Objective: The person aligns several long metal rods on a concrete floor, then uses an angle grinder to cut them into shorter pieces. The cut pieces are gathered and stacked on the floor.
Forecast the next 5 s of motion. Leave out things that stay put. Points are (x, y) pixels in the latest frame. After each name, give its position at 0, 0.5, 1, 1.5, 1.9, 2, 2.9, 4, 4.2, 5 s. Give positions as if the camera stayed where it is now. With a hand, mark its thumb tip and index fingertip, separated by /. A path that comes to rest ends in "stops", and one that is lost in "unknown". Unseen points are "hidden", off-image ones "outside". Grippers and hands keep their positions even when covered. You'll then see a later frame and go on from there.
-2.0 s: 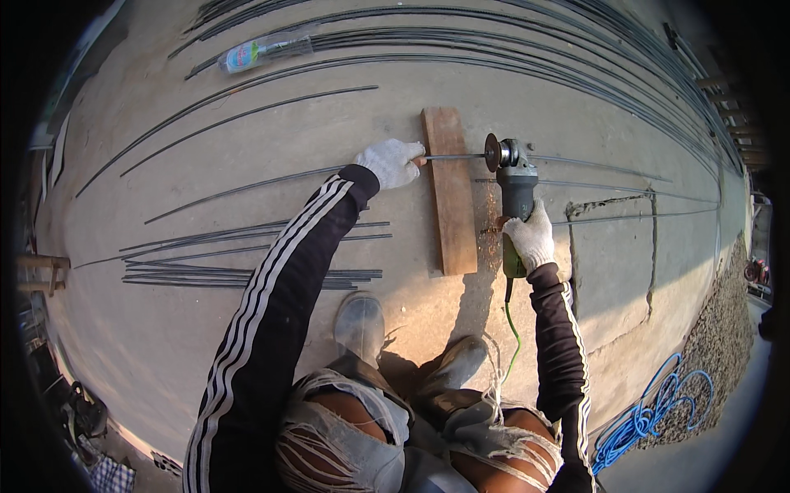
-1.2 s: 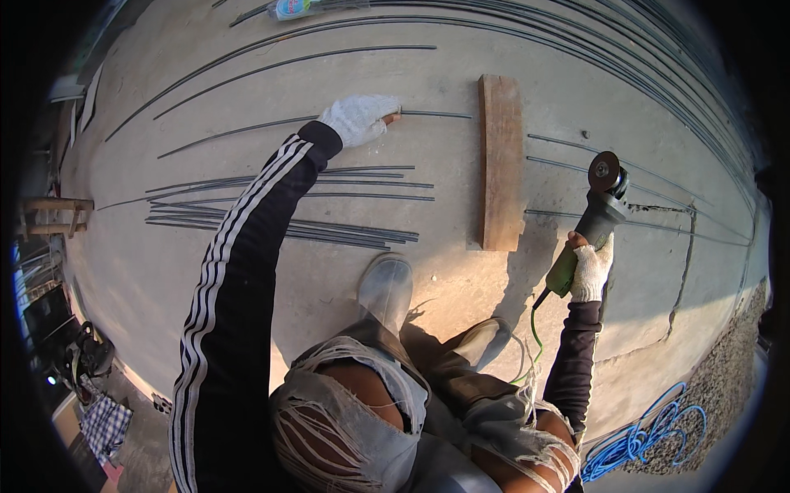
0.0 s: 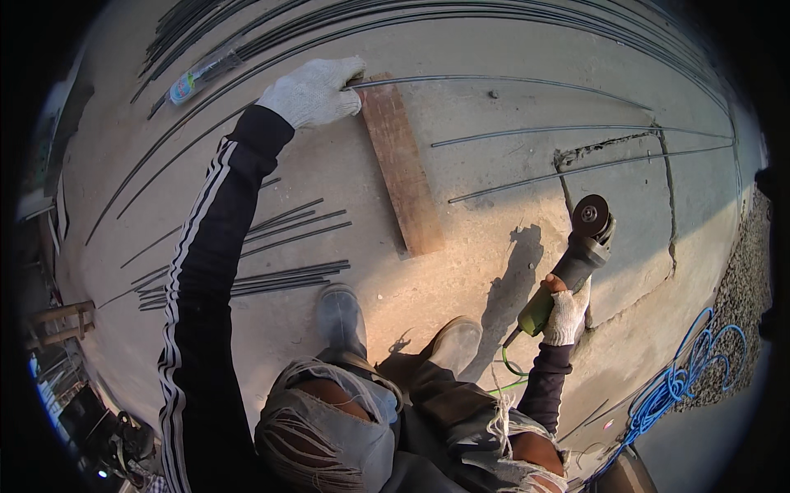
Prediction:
thin steel rod: (506, 79) (320, 130) (238, 177) (229, 155) stops
thin steel rod: (177, 264) (177, 264) (177, 264) (177, 264) (177, 264) (177, 264) (173, 281) (234, 209) (257, 195) (254, 220)
left hand: (361, 98)/(349, 85) (288, 150)/(288, 140) (168, 223)/(163, 207) (279, 223)/(279, 211) (311, 243)/(308, 230) (307, 244)/(303, 232) (247, 254)/(242, 244) (289, 172)/(290, 152) (213, 233)/(211, 213) (285, 181)/(280, 162)
right hand: (552, 279)/(576, 262) (554, 270)/(569, 257) (547, 271)/(564, 257) (546, 276)/(563, 260) (549, 268)/(560, 256) (548, 264)/(559, 253) (545, 267)/(564, 249) (552, 279)/(562, 268) stops

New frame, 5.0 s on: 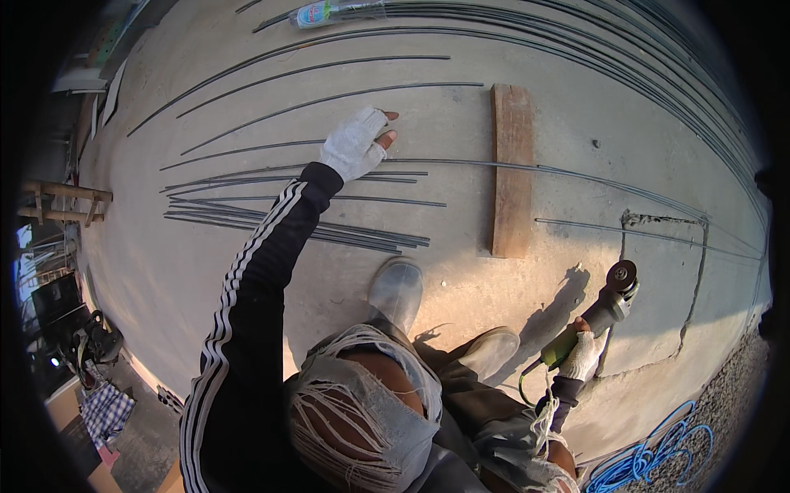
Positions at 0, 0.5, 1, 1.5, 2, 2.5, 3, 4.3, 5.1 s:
green angle grinder: (596, 317) (598, 313) (599, 267) (570, 214) (567, 212) (567, 213) (567, 213) stops
thin steel rod: (413, 160) (428, 153) (463, 145) stops
left hand: (395, 142)/(395, 123) (337, 163)/(331, 156) (448, 146)/(439, 140) (447, 150)/(441, 141) (447, 152)/(440, 139) (448, 152)/(441, 140) (450, 151)/(441, 142) (454, 153)/(445, 148) (454, 147)/(447, 143)
right hand: (580, 323)/(598, 312) (582, 317)/(600, 308) (577, 278)/(595, 268) (556, 231)/(571, 219) (550, 228)/(568, 218) (549, 228)/(568, 220) (554, 230)/(570, 219) stops

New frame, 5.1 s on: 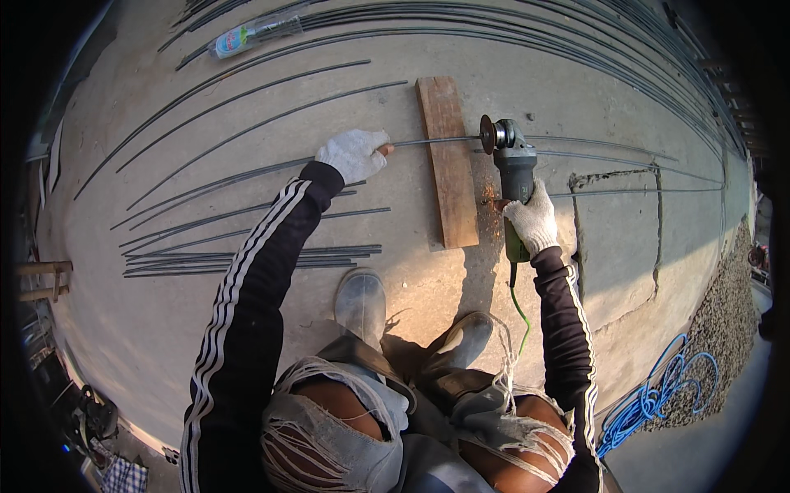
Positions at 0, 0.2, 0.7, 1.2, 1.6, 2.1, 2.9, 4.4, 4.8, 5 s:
green angle grinder: (516, 184) (516, 182) (517, 182) (516, 182) (516, 180) (517, 187) (565, 213) (568, 265) (592, 282) (590, 285)
thin steel rod: (400, 144) (400, 143) (399, 142) (399, 143) (398, 144) (307, 160) (270, 175) stops
left hand: (388, 148)/(381, 146) (388, 149)/(381, 146) (389, 148)/(381, 146) (389, 149)/(380, 146) (388, 150)/(380, 147) (386, 149)/(377, 146) (488, 252)/(481, 239) (504, 310)/(497, 274) (506, 165)/(506, 152) (507, 144)/(506, 132)
right hand: (506, 206)/(521, 191) (506, 204)/(521, 189) (506, 204)/(521, 187) (506, 203)/(520, 188) (505, 200)/(519, 185) (503, 207)/(521, 190) (526, 215)/(543, 201) (540, 256)/(548, 254) (580, 278)/(580, 278) (583, 287)/(581, 284)

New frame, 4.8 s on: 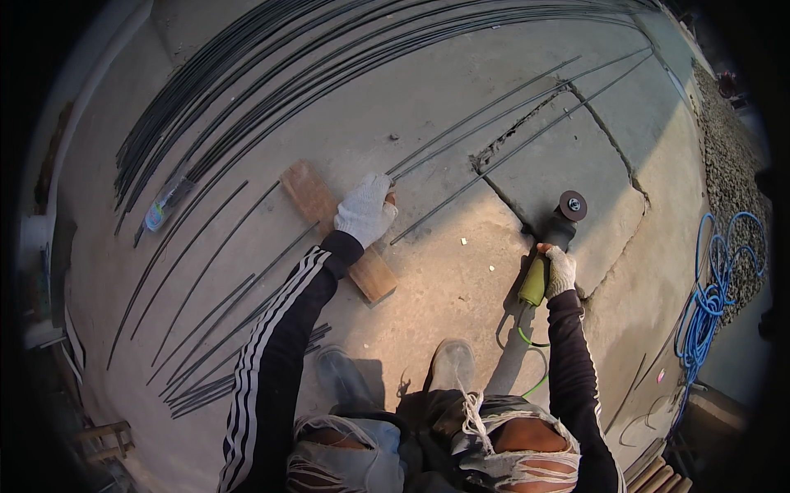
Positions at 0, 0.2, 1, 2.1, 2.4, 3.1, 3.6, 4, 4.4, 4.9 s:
short thin steel rod: (488, 107) (490, 106) (459, 111) (290, 246) (230, 321) hidden hidden hidden hidden hidden
left hand: (393, 197)/(388, 186) (394, 173)/(389, 163) (385, 169)/(379, 157) (287, 274)/(277, 252) (262, 310)/(256, 292) (215, 282)/(198, 263) (219, 248)/(199, 230) (216, 243)/(206, 224) (224, 244)/(213, 230) (228, 239)/(214, 227)
right hand: (545, 246)/(548, 246) (557, 252)/(555, 250) (558, 249)/(572, 252) (515, 269)/(525, 251) (521, 264)/(529, 245) (483, 279)/(489, 260) (433, 341)/(441, 330) (437, 343)/(443, 330) (444, 333)/(446, 321) (449, 324)/(452, 316)

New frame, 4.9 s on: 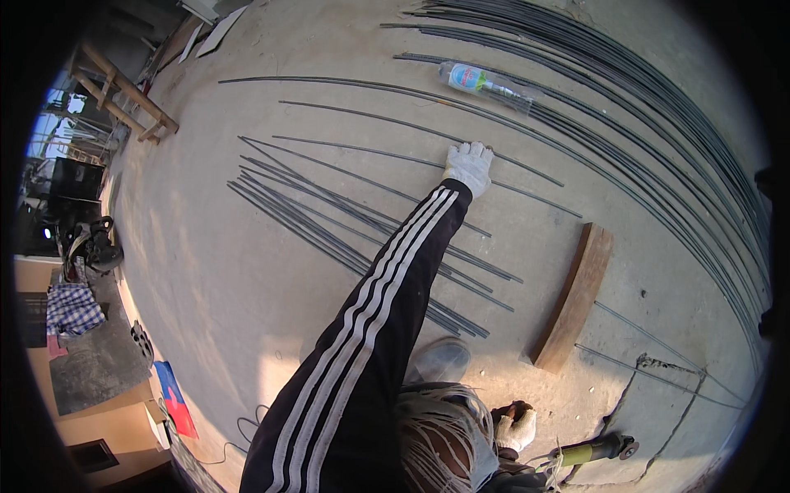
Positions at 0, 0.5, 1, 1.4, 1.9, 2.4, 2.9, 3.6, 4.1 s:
thin steel rod: (432, 164) (408, 182) (421, 201) stops
bundle of short steel rods: (358, 240) (358, 240) (368, 247) (366, 251) (368, 252) (365, 250) (363, 249) (366, 251) (370, 251)
left hand: (484, 172)/(487, 150) (463, 213)/(460, 196) (391, 243)/(392, 219) (380, 300)/(383, 282) (381, 298)/(387, 273) (381, 299)/(394, 268) (382, 298)/(391, 277) (408, 270)/(408, 243) (412, 262)/(407, 248)

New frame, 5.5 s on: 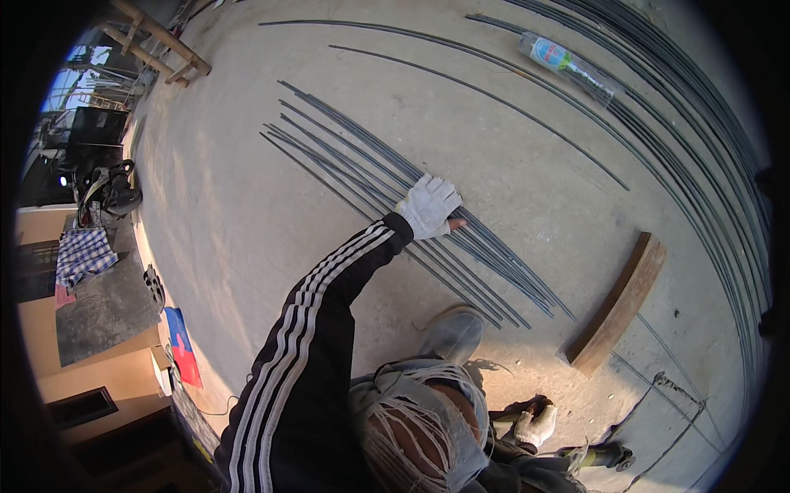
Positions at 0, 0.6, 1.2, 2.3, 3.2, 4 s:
bundle of short steel rods: (407, 207) (421, 223) (414, 232) (407, 230) stops
left hand: (461, 225)/(456, 202) (444, 232)/(433, 213) (415, 234)/(408, 215) (492, 166)/(496, 145) (536, 107)/(548, 93) (525, 98)/(540, 91)
right hand: (532, 411)/(542, 401) (528, 408)/(540, 400) (516, 401)/(528, 399) (579, 351)/(582, 355) (562, 336)/(574, 325) (554, 336)/(568, 324)

